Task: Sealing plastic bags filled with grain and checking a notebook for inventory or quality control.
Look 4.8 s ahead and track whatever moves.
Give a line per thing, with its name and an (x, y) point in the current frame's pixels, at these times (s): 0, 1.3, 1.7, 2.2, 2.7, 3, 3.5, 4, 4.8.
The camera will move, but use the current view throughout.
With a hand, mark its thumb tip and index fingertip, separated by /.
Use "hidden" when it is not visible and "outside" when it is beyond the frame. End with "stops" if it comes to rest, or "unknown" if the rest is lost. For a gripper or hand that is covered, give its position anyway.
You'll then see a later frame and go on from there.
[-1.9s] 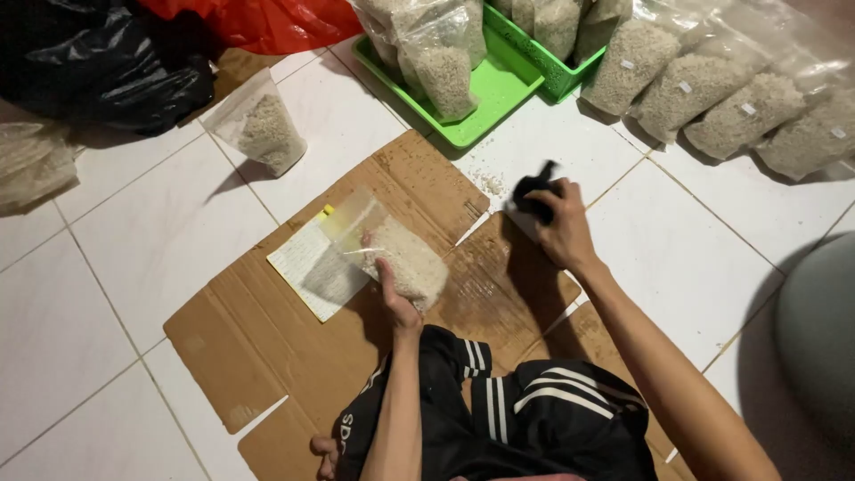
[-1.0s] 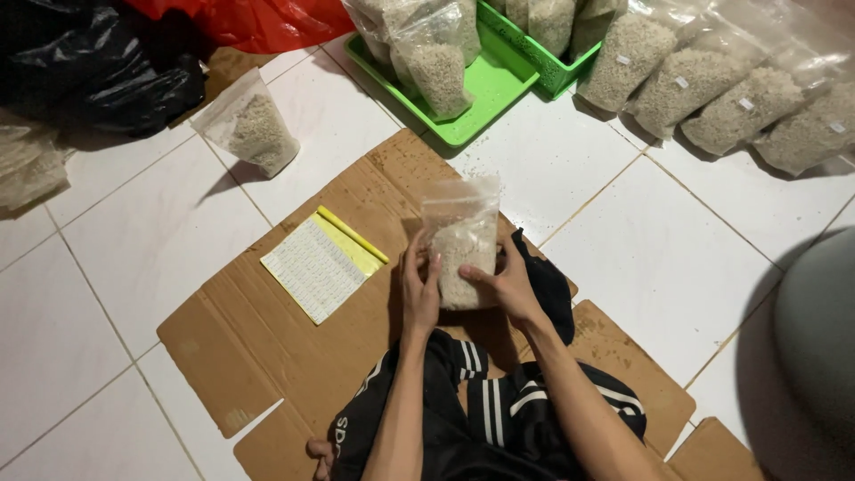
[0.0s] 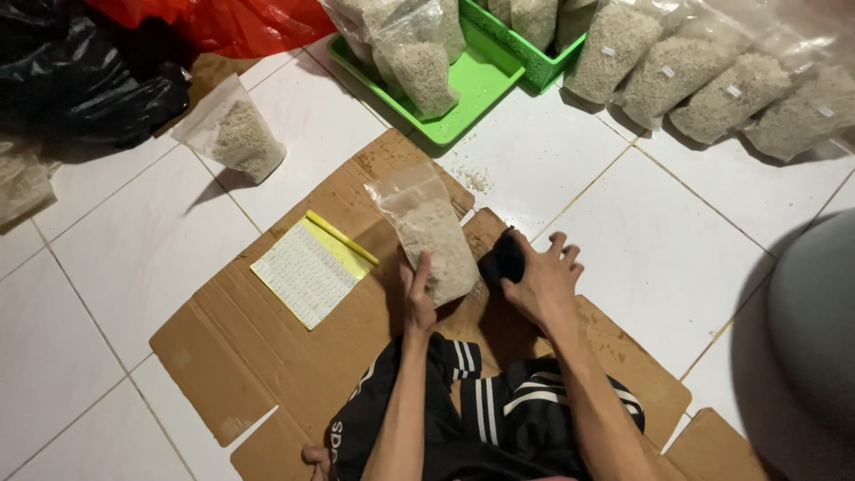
clear zip bag of grain: (430, 238) (473, 260) (449, 252) (457, 266) (460, 253) (470, 256) stops
black cloth: (502, 261) (545, 207) (521, 230) (458, 234) (512, 264) (561, 296) stops
left hand: (439, 245)/(412, 228) (455, 265)/(457, 248) (431, 254)/(446, 266) (439, 281)/(449, 258) (440, 276)/(436, 252) (433, 265)/(434, 241) (430, 223)/(432, 216) (431, 234)/(419, 228) (446, 239)/(437, 251)
right hand: (503, 284)/(513, 236) (553, 211)/(562, 197) (522, 238)/(534, 221) (469, 243)/(455, 219) (511, 236)/(520, 224) (491, 245)/(505, 234) (500, 224)/(522, 236) (484, 223)/(502, 230) (480, 229)/(506, 245)

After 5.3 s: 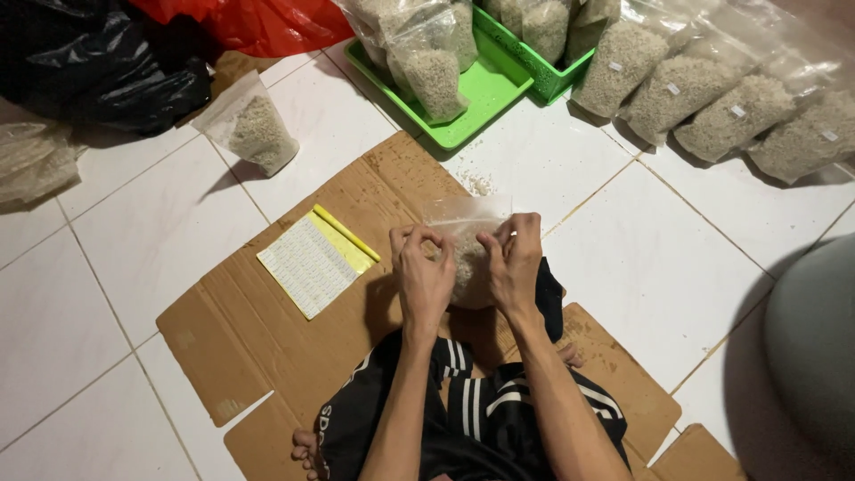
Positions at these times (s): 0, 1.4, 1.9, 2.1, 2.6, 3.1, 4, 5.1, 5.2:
left hand: (445, 243)/(435, 252) (442, 245)/(437, 245) (431, 229)/(426, 225) (434, 247)/(417, 237) (452, 247)/(431, 221) (431, 245)/(428, 239) (433, 248)/(436, 253) (427, 244)/(425, 252) (427, 245)/(425, 252)
right hand: (479, 230)/(498, 235) (497, 235)/(503, 239) (507, 225)/(517, 211) (498, 232)/(517, 252) (484, 229)/(510, 254) (508, 231)/(512, 229) (516, 237)/(522, 244) stops

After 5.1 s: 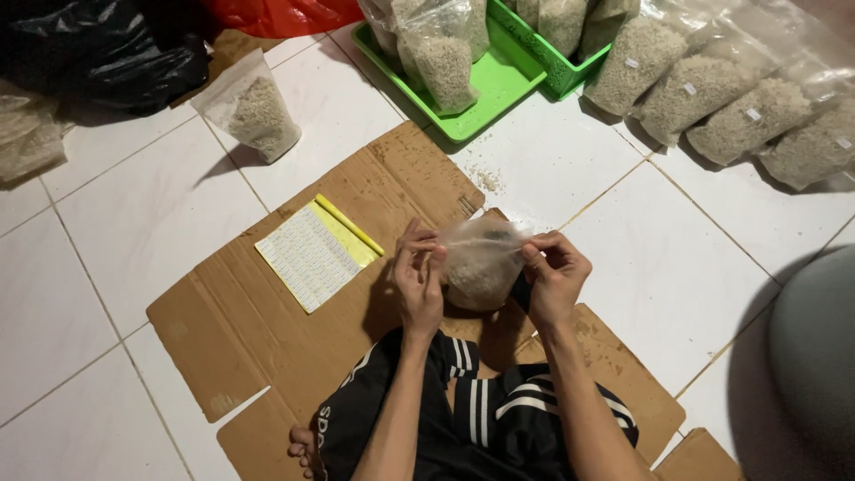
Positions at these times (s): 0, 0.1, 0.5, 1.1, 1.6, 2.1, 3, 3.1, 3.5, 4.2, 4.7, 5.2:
left hand: (443, 246)/(441, 253) (442, 246)/(440, 253) (450, 250)/(446, 255) (455, 229)/(442, 228) (440, 247)/(458, 230) (441, 249)/(466, 232) (503, 241)/(518, 225) (510, 243)/(525, 228) (516, 240)/(531, 224) (460, 221)/(465, 204) (429, 249)/(439, 249) (445, 254)/(450, 255)
right hand: (523, 242)/(532, 247) (527, 242)/(535, 247) (521, 244)/(527, 245) (523, 245)/(524, 244) (516, 249)/(515, 247) (515, 248)/(515, 241) (519, 247)/(521, 240) (518, 247)/(521, 241) (523, 244)/(527, 239) (518, 245)/(524, 238) (524, 241)/(525, 237) (519, 246)/(513, 240)

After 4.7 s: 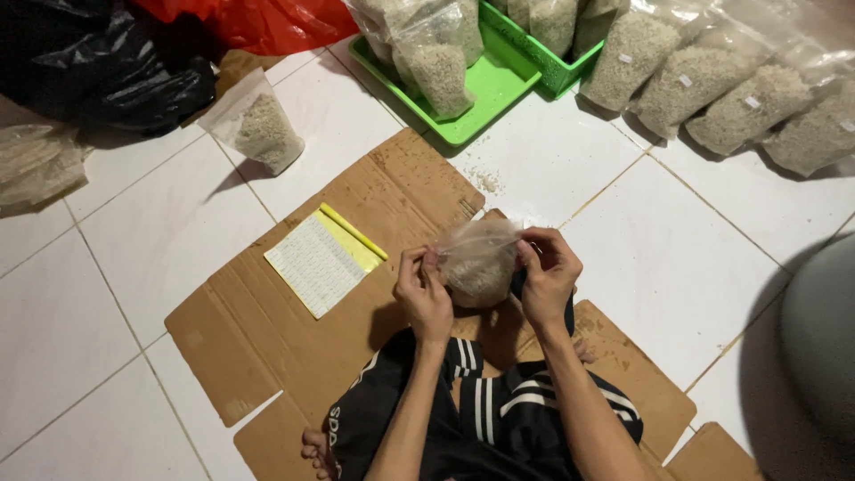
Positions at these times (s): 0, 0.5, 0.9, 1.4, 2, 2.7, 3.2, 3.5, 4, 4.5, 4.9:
left hand: (426, 253)/(435, 252) (441, 256)/(446, 257) (440, 256)/(444, 255) (432, 235)/(443, 230) (443, 205)/(455, 207) (449, 206)/(458, 209) (449, 207)/(460, 212) (452, 208)/(461, 210) (457, 206)/(465, 208) (439, 226)/(444, 230) (466, 256)/(446, 230)
right hand: (518, 239)/(518, 235) (514, 245)/(506, 239) (499, 249)/(512, 249) (501, 255)/(507, 263) (483, 264)/(513, 262) (487, 251)/(519, 253) (500, 237)/(508, 247) (503, 232)/(502, 241) (505, 247)/(509, 263) (501, 247)/(508, 245) (496, 247)/(506, 243)

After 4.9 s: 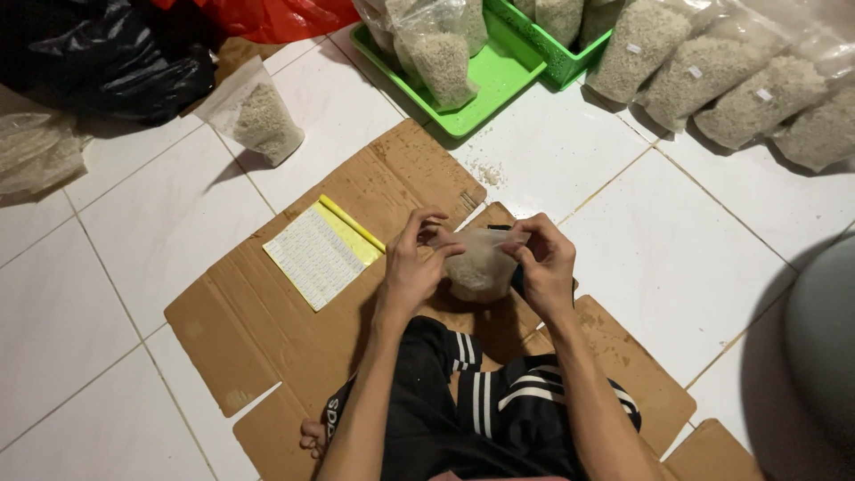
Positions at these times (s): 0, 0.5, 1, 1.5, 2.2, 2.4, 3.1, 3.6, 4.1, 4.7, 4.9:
clear zip bag of grain: (481, 265) (478, 267) (478, 266) (479, 264) (481, 253) (481, 251) (481, 247) (478, 250) (485, 258) stops
left hand: (468, 248)/(447, 222) (432, 254)/(452, 246) (446, 246)/(450, 228) (441, 237)/(447, 231) (458, 226)/(433, 210) (461, 215)/(443, 195) (470, 214)/(456, 195) (475, 213)/(451, 185) (494, 232)/(459, 189) (454, 229)/(442, 224) (457, 229)/(447, 225)
right hand: (498, 240)/(508, 235) (499, 235)/(504, 243) (501, 235)/(503, 241) (498, 232)/(498, 240) (467, 234)/(499, 243) (475, 230)/(498, 199) (464, 227)/(500, 238) (459, 233)/(499, 179) (488, 232)/(539, 176) (496, 230)/(516, 211) (506, 229)/(514, 228)

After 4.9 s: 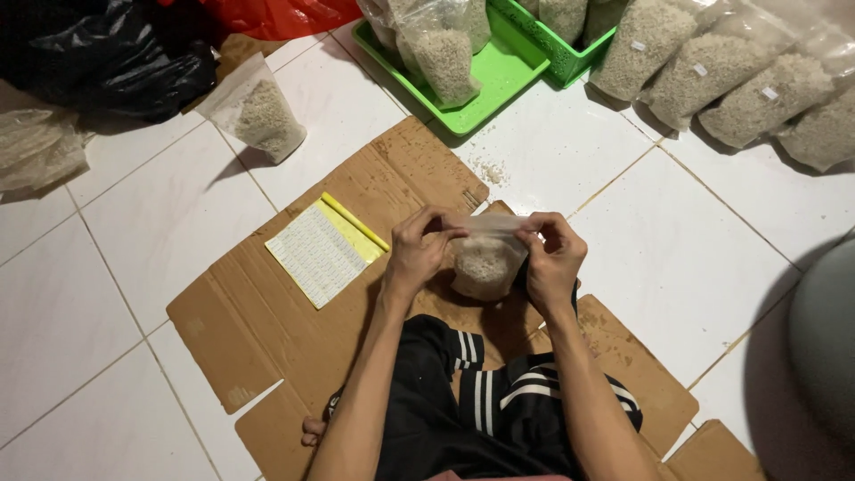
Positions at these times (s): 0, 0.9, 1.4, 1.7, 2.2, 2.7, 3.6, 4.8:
left hand: (463, 227)/(453, 223) (472, 231)/(462, 221) (457, 224)/(463, 217) (461, 231)/(457, 221) (462, 229)/(458, 224) (499, 236)/(502, 218) (483, 238)/(496, 209) (469, 238)/(483, 209)

